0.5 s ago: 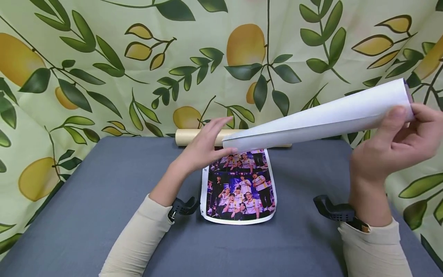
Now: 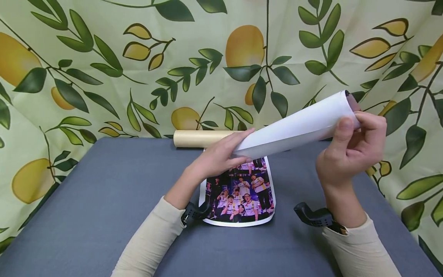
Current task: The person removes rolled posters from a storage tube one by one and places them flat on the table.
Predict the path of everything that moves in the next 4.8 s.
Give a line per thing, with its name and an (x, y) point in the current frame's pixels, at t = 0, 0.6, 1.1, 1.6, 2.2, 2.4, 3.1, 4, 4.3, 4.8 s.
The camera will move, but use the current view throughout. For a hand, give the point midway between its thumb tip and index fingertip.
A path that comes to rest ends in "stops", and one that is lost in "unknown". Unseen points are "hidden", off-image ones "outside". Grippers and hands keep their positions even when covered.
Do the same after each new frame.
race car poster: (294, 129) (246, 99) (247, 108) (254, 111) (255, 107) (255, 111) (256, 109) (250, 111) (250, 110) (250, 114)
left hand: (254, 144) (239, 122) (242, 123) (237, 131) (230, 131) (230, 132) (216, 126) (196, 111) stops
right hand: (349, 112) (276, 123) (253, 130) (262, 126) (275, 118) (272, 120) (295, 111) (311, 105) (312, 105) (308, 110)

